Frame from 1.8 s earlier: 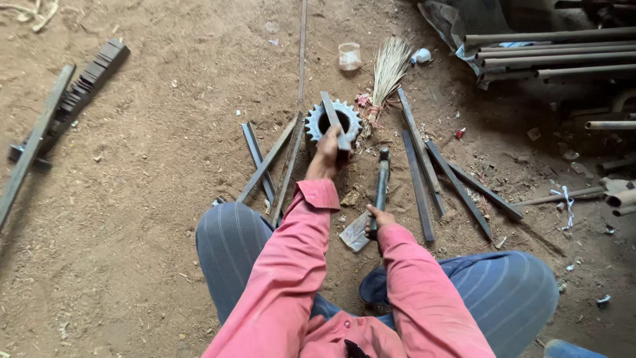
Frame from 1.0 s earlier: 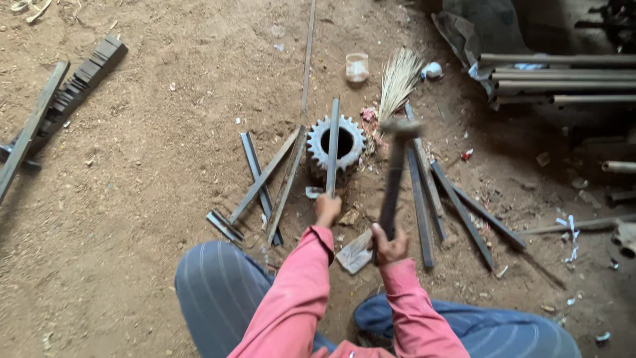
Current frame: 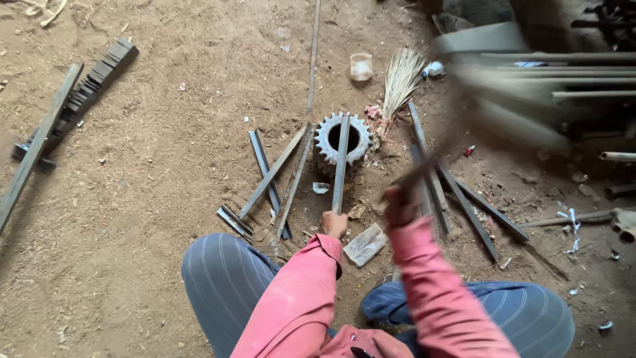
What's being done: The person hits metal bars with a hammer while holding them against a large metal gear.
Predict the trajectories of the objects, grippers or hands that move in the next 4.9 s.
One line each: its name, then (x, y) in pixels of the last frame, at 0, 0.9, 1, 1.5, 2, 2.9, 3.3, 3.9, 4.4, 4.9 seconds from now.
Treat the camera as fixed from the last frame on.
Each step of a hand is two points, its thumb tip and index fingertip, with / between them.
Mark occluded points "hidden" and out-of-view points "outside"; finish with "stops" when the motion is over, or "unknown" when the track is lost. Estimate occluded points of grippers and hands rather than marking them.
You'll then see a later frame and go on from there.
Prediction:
ball-peen hammer: (442, 149) (377, 141) (387, 143) (373, 145) (404, 92) (387, 202) (385, 209) (381, 213) (461, 166) (396, 173)
gray metal angle bar: (341, 166) (342, 168) (343, 171) (341, 166) (339, 168) (346, 139) (348, 135) (351, 129) (341, 137) (340, 149)
left hand: (342, 216)/(338, 217) (331, 212)/(323, 215) (331, 210)/(322, 212) (332, 209)/(321, 212) (336, 199)/(323, 218) (342, 154)/(351, 161) (345, 137)/(357, 161) (349, 123)/(366, 146) (340, 187)/(335, 188) (341, 192)/(335, 194)
right hand: (381, 179)/(387, 175) (380, 179)/(378, 187) (385, 182)/(384, 188) (376, 181)/(377, 182) (390, 161)/(385, 159) (372, 227)/(374, 230) (366, 227)/(372, 228) (364, 235)/(371, 236) (410, 197)/(405, 193) (381, 219)/(388, 217)

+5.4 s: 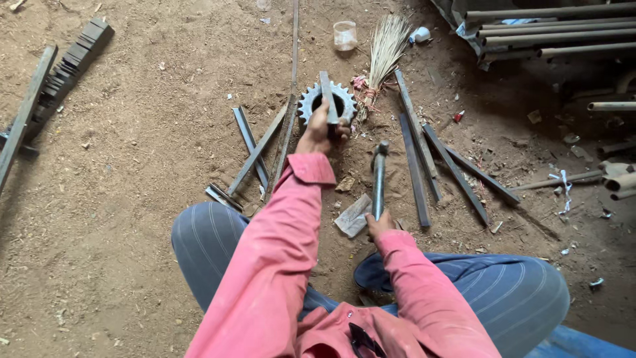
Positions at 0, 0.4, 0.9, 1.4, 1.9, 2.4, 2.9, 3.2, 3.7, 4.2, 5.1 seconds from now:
ball-peen hammer: (379, 184) (376, 183) (378, 166) (334, 119) (349, 108) (381, 166) (380, 176) (378, 178) (380, 178) (420, 111) (435, 54)
gray metal angle bar: (328, 97) (329, 92) (322, 109) (327, 134) (324, 135) (341, 10) (333, 116) (338, 95) (335, 105) (329, 103) (328, 117)
left hand: (325, 97)/(342, 107) (327, 87)/(346, 106) (337, 146)/(336, 151) (340, 170)/(340, 176) (337, 182)/(337, 188) (340, 103)/(318, 93) (338, 132)/(342, 136) (338, 98)/(350, 115) (343, 119)/(344, 125) (346, 141)/(339, 152) (338, 170)/(334, 175)
right hand: (367, 214)/(380, 215) (365, 213)/(377, 215) (368, 203)/(373, 208) (346, 168)/(355, 172) (351, 152)/(355, 158) (370, 192)/(375, 207) (371, 200)/(374, 212) (369, 201)/(374, 214) (375, 209)/(379, 218) (384, 173)/(387, 170) (382, 143)/(391, 136)

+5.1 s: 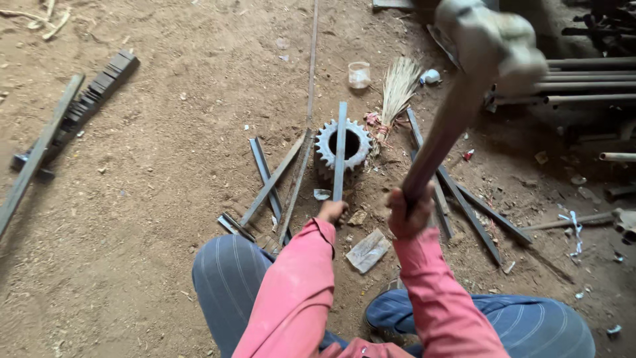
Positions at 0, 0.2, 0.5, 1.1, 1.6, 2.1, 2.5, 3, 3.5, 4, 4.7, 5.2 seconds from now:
ball-peen hammer: (452, 114) (368, 138) (394, 179) (394, 209) (398, 211) (420, 163) (377, 168) (378, 224) (387, 226) (387, 226) (379, 229) (382, 233)
gray metal angle bar: (340, 154) (338, 162) (335, 164) (357, 133) (352, 138) (339, 157) (335, 154) (344, 148) (379, 154) (360, 149) (342, 140) (345, 137)
left hand: (348, 206)/(345, 210) (346, 215)/(344, 218) (345, 214)/(341, 220) (360, 134)/(368, 150) (352, 145)/(355, 155) (331, 199)/(324, 200) (331, 199)/(324, 201) (332, 180)/(319, 175) (359, 141)/(337, 119) (352, 191)/(346, 197) (340, 144)/(352, 158) (345, 139)/(357, 152)
right hand: (398, 192)/(406, 184) (364, 189)/(372, 184) (385, 221)/(396, 217) (381, 237)/(391, 244) (391, 239)/(392, 244) (397, 218)/(401, 218) (381, 218)/(387, 216) (372, 221)/(384, 199) (369, 168)/(383, 156) (364, 188)/(368, 181) (359, 239)/(385, 228) (371, 234)/(367, 237)

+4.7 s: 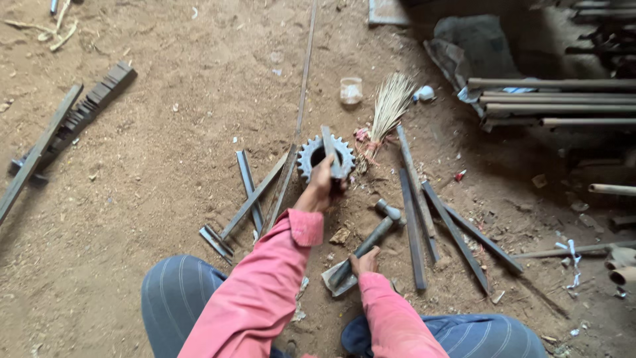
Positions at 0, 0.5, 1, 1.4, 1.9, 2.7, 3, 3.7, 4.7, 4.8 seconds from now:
ball-peen hammer: (368, 244) (369, 248) (368, 234) (400, 229) (382, 152) (379, 240) (389, 239) (379, 221) (378, 246) (379, 229)
gray metal angle bar: (331, 152) (334, 149) (318, 153) (331, 157) (327, 168) (350, 165) (417, 198) stops
rusty metal angle bar: (282, 194) (282, 194) (282, 194) (282, 194) (282, 194) (282, 194) (282, 194) (282, 179) (289, 198) (289, 199)
left hand: (330, 156)/(341, 171) (335, 151)/(346, 165) (321, 192)/(317, 188) (331, 202)/(323, 205) (326, 209)/(316, 211) (351, 203)/(336, 196) (332, 197)/(331, 199) (270, 215)/(265, 211) (278, 220)/(273, 214) (278, 220)/(271, 226)
right hand: (348, 252)/(376, 243) (360, 248)/(356, 250) (356, 252)/(369, 254) (371, 236)/(392, 228) (365, 208)/(379, 205) (359, 253)/(363, 259) (372, 254)/(379, 257) (391, 228)/(397, 231) (372, 262)/(382, 261) (370, 257)/(377, 260)

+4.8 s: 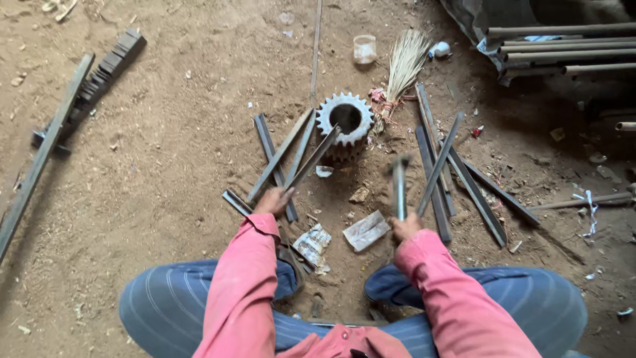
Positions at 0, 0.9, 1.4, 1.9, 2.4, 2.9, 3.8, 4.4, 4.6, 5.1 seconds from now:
ball-peen hammer: (399, 192) (436, 117) (370, 149) (449, 94) (375, 170) (385, 190) (385, 191) (381, 195) (382, 200) (384, 206)
rusty metal angle bar: (309, 164) (314, 169) (311, 166) (309, 164) (320, 136) (351, 123) (310, 133) (340, 120) (341, 107) (345, 100)
left hand: (295, 189)/(288, 195) (298, 195)/(291, 213) (296, 191)/(289, 205) (291, 186)/(288, 207) (313, 168)/(303, 171) (343, 155)/(325, 150) (318, 159)/(308, 164) (335, 136)/(343, 143) (337, 111)/(349, 128) (345, 94)/(360, 114)
right hand: (390, 220)/(396, 224) (395, 180)/(400, 176) (366, 186)/(369, 185) (381, 149)/(384, 147) (370, 209)/(384, 204) (376, 214)/(382, 219) (375, 219)/(384, 220) (372, 224)/(380, 225) (369, 223)/(380, 226) (370, 218)/(370, 221)

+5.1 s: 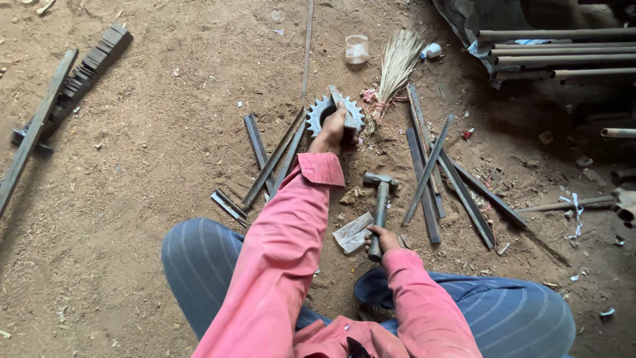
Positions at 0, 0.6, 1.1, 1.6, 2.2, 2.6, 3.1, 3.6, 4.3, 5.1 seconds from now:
ball-peen hammer: (381, 211) (438, 194) (423, 91) (404, 148) (366, 130) (396, 188) (395, 188) (392, 191) (395, 193) (394, 180)
rusty metal angle bar: (342, 106) (340, 122) (342, 127) (340, 130) (338, 143) (342, 127) (353, 104) (343, 133) (355, 108) (345, 113)
left hand: (342, 100)/(356, 120) (343, 171)/(339, 175) (345, 172)/(337, 177) (347, 164)/(339, 173) (340, 183)/(332, 190) (347, 157)/(336, 163) (361, 131)/(369, 134) (351, 154)/(348, 153) (356, 111)/(365, 120) (347, 151)/(341, 159)
right hand: (367, 224)/(366, 226) (383, 203)/(397, 191) (399, 171)/(413, 162) (388, 195)/(391, 195) (367, 172)/(378, 177) (381, 212)/(394, 219) (377, 206)/(386, 215) (378, 219)/(384, 230) (380, 221)/(387, 229) (379, 214)/(386, 217)

